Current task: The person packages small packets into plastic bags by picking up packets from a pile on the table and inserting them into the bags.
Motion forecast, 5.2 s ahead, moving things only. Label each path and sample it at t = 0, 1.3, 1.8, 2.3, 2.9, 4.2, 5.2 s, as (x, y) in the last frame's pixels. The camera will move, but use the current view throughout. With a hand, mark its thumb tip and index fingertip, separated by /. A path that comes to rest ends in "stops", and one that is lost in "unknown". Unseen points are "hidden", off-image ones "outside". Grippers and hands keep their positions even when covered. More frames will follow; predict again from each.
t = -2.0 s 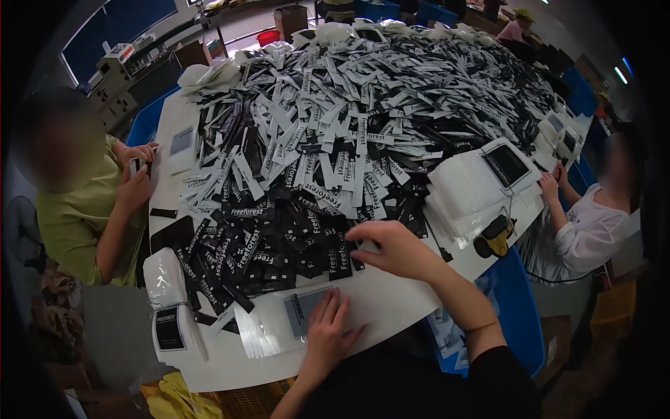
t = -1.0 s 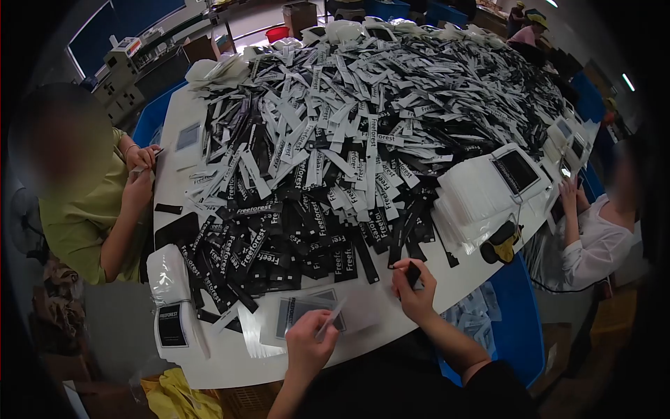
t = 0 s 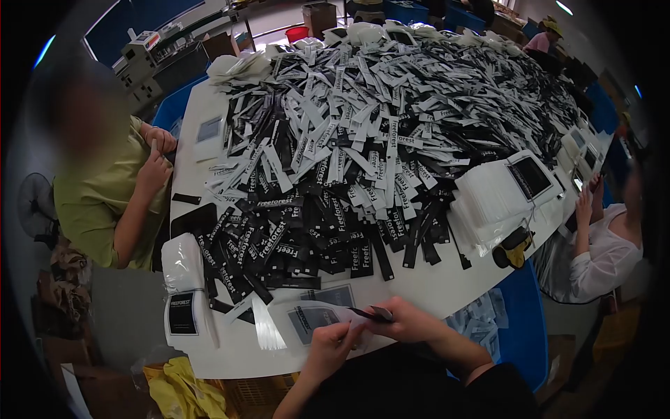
clear plastic bag with dark label: (316, 319) (353, 327) (350, 330) (351, 333) (364, 343) hidden hidden
black and white packets: (372, 314) (415, 301) (379, 301) (364, 313) hidden hidden hidden
clear plastic bag with dark label: (330, 299) (330, 299) (330, 299) (330, 299) (330, 299) (330, 299) (316, 317)
black and white packets: hidden hidden hidden hidden hidden (357, 192) (412, 234)
left hand: (361, 333)/(360, 335) (378, 337)/(357, 306) (379, 339)/(339, 308) (341, 328)/(341, 322) (356, 333)/(354, 326) (368, 328)/(360, 302) (355, 334)/(349, 331)
right hand: (366, 335)/(360, 328) (399, 293)/(402, 303) (371, 306)/(356, 298) (383, 303)/(376, 288) (372, 336)/(368, 334) (362, 206)/(354, 193) (400, 232)/(397, 245)

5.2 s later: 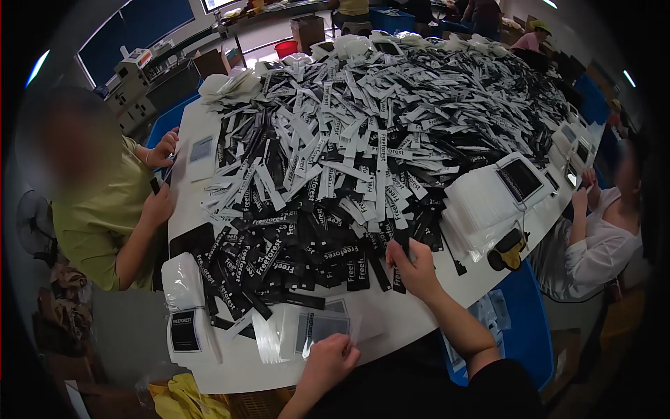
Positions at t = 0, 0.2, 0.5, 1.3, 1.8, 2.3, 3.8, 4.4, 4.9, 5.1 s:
clear plastic bag with dark label: (314, 330) (320, 330) (320, 326) (301, 340) (310, 350) (354, 337) (362, 362) (352, 349) hidden hidden
black and white packets: (403, 245) (434, 285) (421, 305) (354, 334) (372, 333) (417, 310) hidden hidden hidden hidden
left hand: (353, 345)/(347, 342) (359, 345)/(351, 346) (338, 336)/(331, 346) (351, 338)/(348, 343) (360, 364)/(359, 360) (374, 346)/(349, 316) (359, 346)/(353, 343) (342, 330)/(341, 329) (329, 319)/(323, 309) (363, 341)/(348, 316)
right hand: (391, 244)/(389, 257) (416, 276)/(415, 286) (407, 295)/(406, 304) (356, 343)/(337, 329) (353, 350)/(347, 337) (398, 304)/(402, 314) (372, 352)/(363, 346) (356, 337)/(353, 332) (398, 284)/(394, 263) (362, 228)/(355, 209)

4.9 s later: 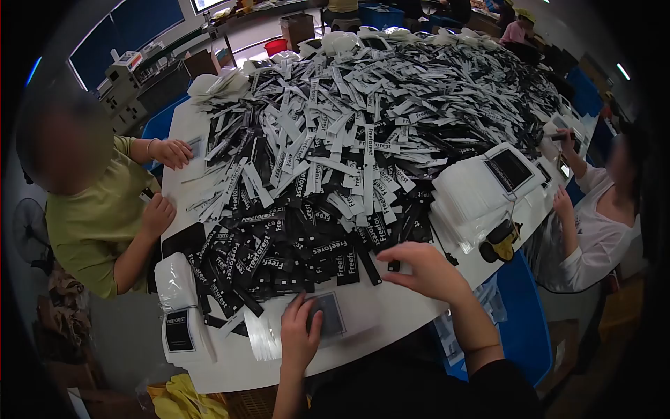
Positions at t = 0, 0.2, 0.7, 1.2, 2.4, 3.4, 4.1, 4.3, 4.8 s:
clear plastic bag with dark label: (319, 317) (319, 317) (304, 318) (303, 323) (288, 331) (342, 324) (333, 338) (338, 339) (339, 332)
black and white packets: hidden (340, 202) (352, 202) (370, 220) (347, 325) (401, 287) (362, 302) hidden hidden
left hand: (320, 315)/(313, 304) (355, 335)/(338, 311) (334, 329)/(327, 324) (342, 336)/(339, 337) (345, 338)/(343, 341) (363, 340)/(327, 297) (325, 325)/(324, 320) (328, 327)/(330, 325) (336, 331)/(333, 331)
right hand: (386, 277)/(381, 256) (350, 222)/(342, 204) (345, 201)/(351, 198) (352, 219)/(364, 224) (343, 346)/(334, 332) (392, 288)/(386, 285) (371, 299)/(365, 287) (366, 329)/(361, 326) (356, 328)/(347, 323)

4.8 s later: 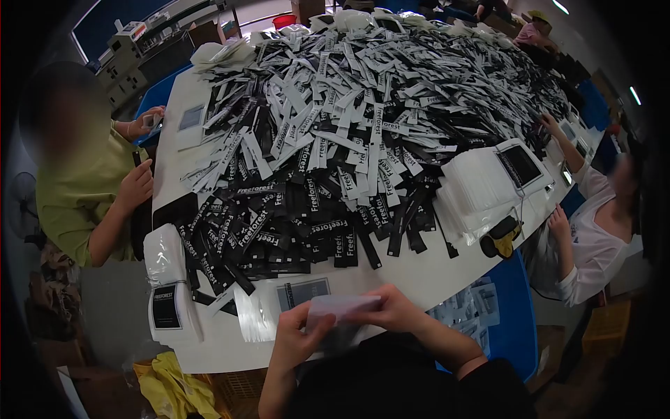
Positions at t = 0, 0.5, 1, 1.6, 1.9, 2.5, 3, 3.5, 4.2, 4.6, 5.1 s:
clear plastic bag with dark label: (297, 296) (297, 296) (293, 301) (294, 302) (291, 301) (312, 302) (294, 317) (303, 311) (342, 308) (351, 305) (332, 321)
black and white packets: hidden hidden (368, 216) (361, 188) (408, 200) (407, 293) (360, 304) (355, 301) (416, 290) (405, 279) (371, 289)
left hand: (333, 316)/(329, 316) (353, 322)/(345, 298) (350, 315)/(342, 292) (337, 314)/(334, 311) (338, 318)/(329, 321) (330, 315)/(323, 326) (345, 320)/(342, 322) (337, 328)/(327, 328) (359, 327)/(332, 291) (367, 329)/(336, 277) (313, 306)/(315, 308)
right hand: (353, 315)/(345, 309) (414, 293)/(410, 273) (368, 228)/(370, 219) (371, 201)/(375, 192) (409, 190)/(414, 196) (392, 287)/(391, 295) (345, 319)/(337, 309) (354, 304)/(343, 284) (385, 275)/(387, 282) (405, 275)/(391, 272) (367, 285)/(364, 264)

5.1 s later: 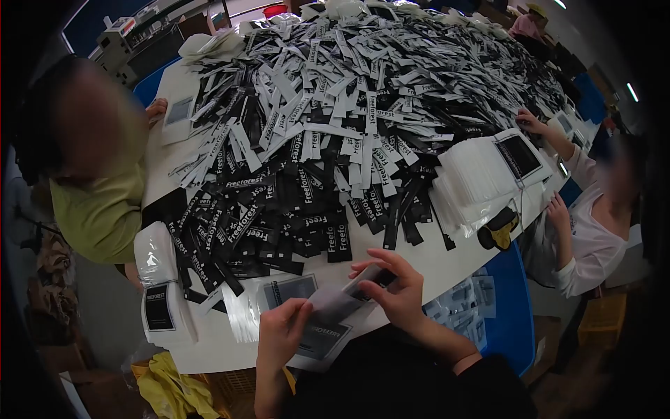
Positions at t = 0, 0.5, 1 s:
clear plastic bag with dark label: (327, 325) (334, 343) (335, 339)
left hand: (307, 304)/(309, 306) (330, 321)/(326, 318) (332, 325)/(323, 322)
right hand: (363, 282)/(359, 260) (345, 327)/(339, 324) (344, 326)/(327, 319)

